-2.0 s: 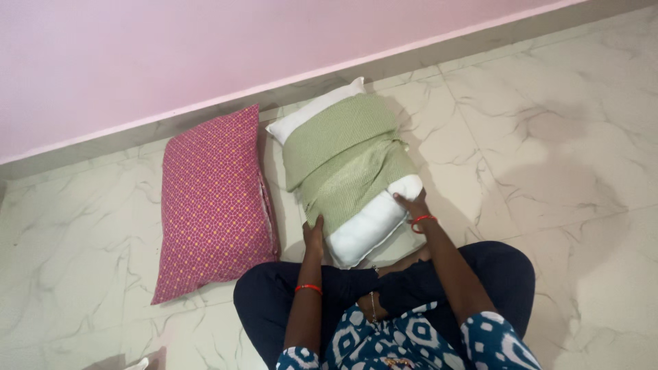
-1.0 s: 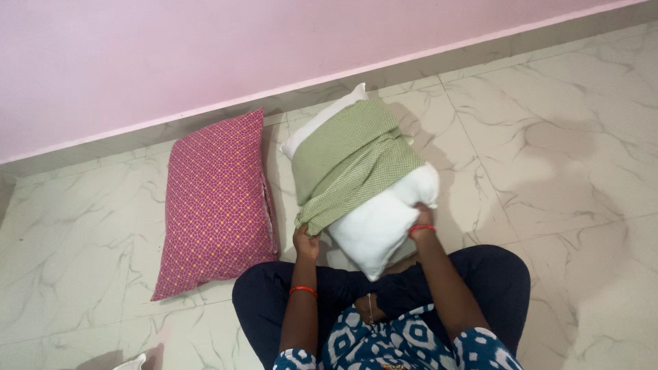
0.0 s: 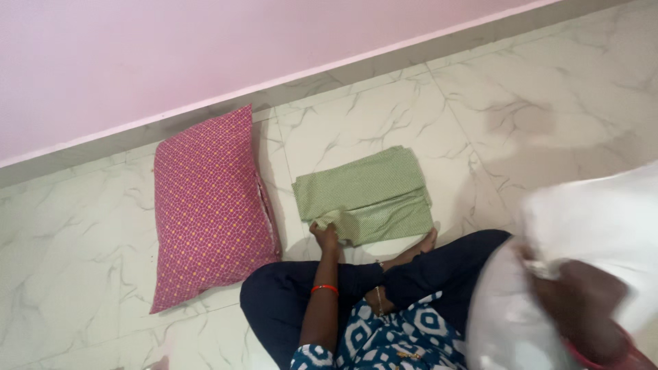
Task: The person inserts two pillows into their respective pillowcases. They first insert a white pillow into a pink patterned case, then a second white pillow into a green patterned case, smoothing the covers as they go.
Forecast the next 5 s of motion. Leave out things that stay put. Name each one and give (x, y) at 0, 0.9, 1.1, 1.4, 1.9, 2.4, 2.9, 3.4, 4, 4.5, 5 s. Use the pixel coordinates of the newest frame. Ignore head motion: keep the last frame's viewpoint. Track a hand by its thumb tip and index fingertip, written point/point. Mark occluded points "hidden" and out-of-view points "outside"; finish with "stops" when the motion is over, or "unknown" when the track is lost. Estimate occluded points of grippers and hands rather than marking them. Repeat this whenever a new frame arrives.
white pillow: (586, 236) (503, 205) (516, 197) (525, 225) (516, 245) stops
green checked pillowcase: (365, 197) (354, 200) (354, 200) (354, 200) (354, 200) (360, 189) (361, 165) (364, 180) (346, 194) (373, 153) (370, 149)
left hand: (332, 222)/(315, 219) (444, 267)/(443, 259) (446, 253)/(447, 246) (473, 257)/(485, 247) (376, 265)/(374, 249) (326, 227)/(317, 215) (319, 188)/(316, 185) (347, 179)/(347, 162) (324, 136)/(318, 127) (293, 190)/(286, 183) (359, 244)/(356, 236)
right hand: (510, 277)/(513, 269) (394, 164)/(406, 163) (433, 146)/(454, 159) (516, 177)/(539, 179) (415, 191)/(431, 185) (401, 206)/(398, 195) (393, 173)/(398, 148) (373, 175)/(375, 155) (369, 149)/(362, 152) (457, 120)/(449, 118) (421, 181)/(419, 178)

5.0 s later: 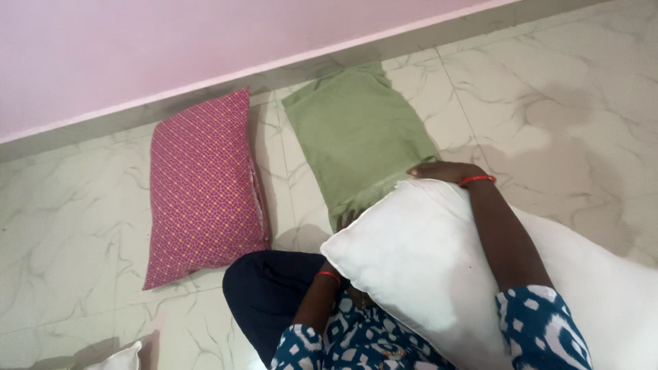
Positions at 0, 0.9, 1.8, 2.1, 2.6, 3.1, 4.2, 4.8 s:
green checked pillowcase: (358, 139) (355, 144) (357, 144) (356, 147) (356, 146) (343, 173) (353, 159) (349, 159)
left hand: (349, 235)/(346, 227) (343, 228)/(338, 216) (334, 215)/(335, 212) (338, 220)/(336, 216) (332, 214)/(335, 215) (342, 266)/(341, 259) (328, 226)/(321, 225) (338, 226)/(343, 228)
right hand: (413, 173)/(411, 170) (392, 200)/(404, 198) (366, 220)/(379, 218) (367, 222)/(379, 219) (363, 205)/(361, 197) (430, 184)/(433, 176) (419, 174)/(412, 167) (450, 183)/(453, 186)

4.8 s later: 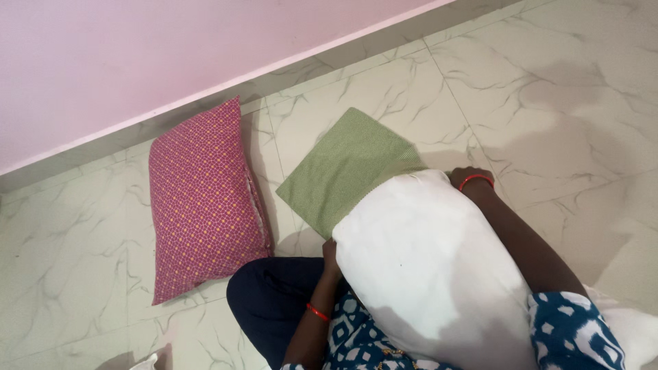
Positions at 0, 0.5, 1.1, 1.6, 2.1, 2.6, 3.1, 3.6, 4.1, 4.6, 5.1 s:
white pillow: (442, 272) (435, 267) (453, 290) (448, 285) (430, 261) (426, 257) (425, 262) (423, 260) (420, 251) (438, 266) (440, 257)
green checked pillowcase: (347, 168) (351, 169) (362, 198) (347, 196) (320, 188) (349, 166) (353, 164) (355, 162) (352, 160) (342, 192) (343, 181)
left hand: (344, 234)/(349, 235) (324, 236)/(325, 230) (342, 281)/(337, 260) (349, 274)/(344, 270) (325, 228)/(335, 216) (334, 216)/(330, 214) (340, 210)/(347, 206) (347, 213)/(358, 211) (344, 236)/(343, 231) (357, 271)/(353, 274) (349, 258)/(348, 260)
right hand: (456, 180)/(459, 183) (434, 158)/(446, 163) (427, 184)/(443, 164) (440, 164)/(444, 156) (383, 138)/(379, 128) (421, 150)/(416, 143) (450, 155)/(455, 151) (474, 183)/(481, 181) (429, 162)/(431, 141) (365, 243)/(355, 219) (421, 186)/(449, 163)

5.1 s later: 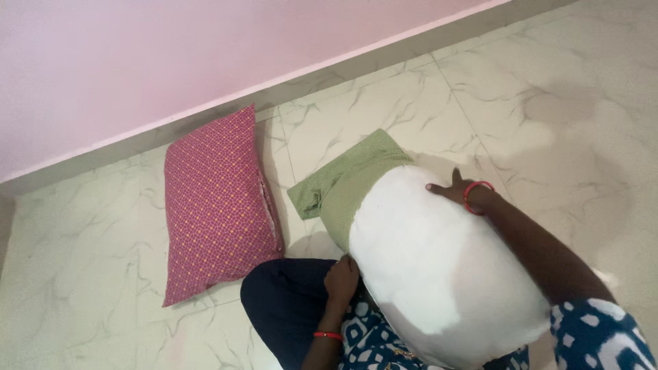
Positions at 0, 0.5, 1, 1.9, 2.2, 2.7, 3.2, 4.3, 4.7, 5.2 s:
white pillow: (442, 262) (405, 277) (373, 263) (397, 262) (384, 232) (368, 219) (369, 218) (378, 261) (354, 246) (357, 225)
green checked pillowcase: (350, 185) (336, 168) (342, 159) (331, 178) (362, 144) (367, 137) (363, 134) (392, 159) (368, 154) (363, 142)
left hand: (352, 260)/(351, 262) (316, 212)/(309, 195) (334, 176)/(336, 164) (398, 227)/(405, 222) (342, 240)/(330, 231) (321, 238)/(314, 215) (359, 257)/(368, 238) (366, 227)/(371, 218) (314, 228)/(310, 210) (321, 232)/(303, 211)
right hand: (425, 192)/(454, 171) (366, 234)/(372, 199) (353, 235)/(355, 206) (392, 197)/(392, 189) (420, 175)/(424, 167) (415, 180)/(415, 173) (412, 179)/(414, 167) (359, 199)/(368, 180) (353, 217)/(346, 207) (394, 219)/(397, 219)

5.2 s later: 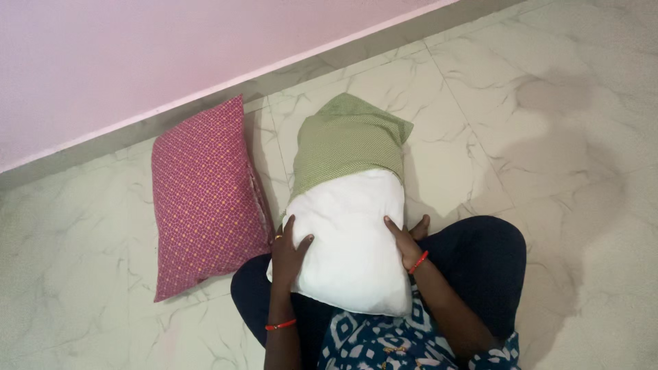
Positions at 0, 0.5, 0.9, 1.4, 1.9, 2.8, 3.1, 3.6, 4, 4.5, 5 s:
white pillow: (347, 226) (380, 223) (371, 230) (352, 235) (367, 270) (361, 218) (337, 213) (369, 202) (367, 214) (396, 224) (385, 221)
green checked pillowcase: (350, 142) (364, 135) (353, 138) (337, 136) (334, 165) (342, 142) (340, 133) (361, 125) (362, 131) (361, 152) (344, 155)
left hand: (311, 235)/(291, 214) (345, 267)/(340, 252) (322, 197)/(309, 182) (327, 167)/(328, 156) (359, 228)/(362, 218) (304, 241)/(319, 240) (258, 246)/(281, 228) (340, 248)/(350, 233) (351, 182)/(339, 156) (379, 230)/(382, 219) (356, 238)/(361, 226)
right hand: (385, 218)/(388, 217) (386, 222)/(392, 192) (373, 233)/(381, 202) (346, 234)/(356, 199) (344, 214)/(343, 207) (414, 211)/(420, 208) (377, 244)/(385, 235) (365, 247)/(359, 233) (347, 294)/(349, 256) (363, 244)/(368, 221) (350, 239)/(346, 226)

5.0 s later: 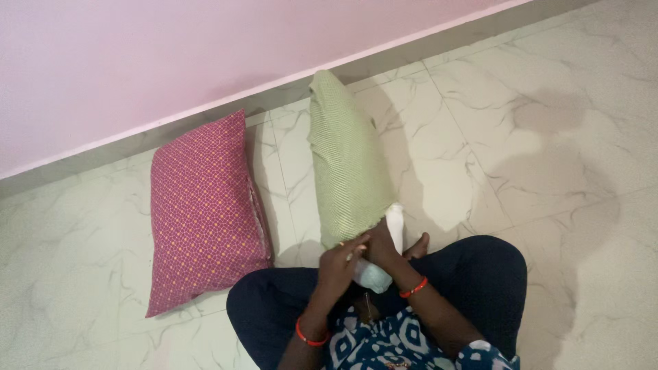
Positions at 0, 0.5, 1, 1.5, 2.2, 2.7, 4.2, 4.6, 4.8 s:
white pillow: (389, 231) (342, 233) (357, 228) (359, 237) (369, 239) (378, 235) (382, 192) (397, 197) (398, 211)
green checked pillowcase: (350, 164) (305, 171) (318, 153) (318, 166) (314, 162) (326, 165) (379, 124) (375, 133) (365, 146)
left hand: (361, 247)/(365, 235) (308, 260)/(289, 245) (325, 253)/(316, 247) (310, 219)/(304, 209) (355, 197)/(348, 181) (371, 219)/(373, 208) (330, 210)/(319, 188) (334, 214)/(334, 211) (341, 237)/(341, 236)
right hand: (353, 248)/(349, 235) (371, 237)/(381, 236) (372, 249)/(384, 217) (372, 264)/(381, 232) (363, 278)/(383, 250) (373, 259)/(362, 238) (389, 216)/(391, 192) (377, 228)/(374, 202) (370, 236)/(357, 216)

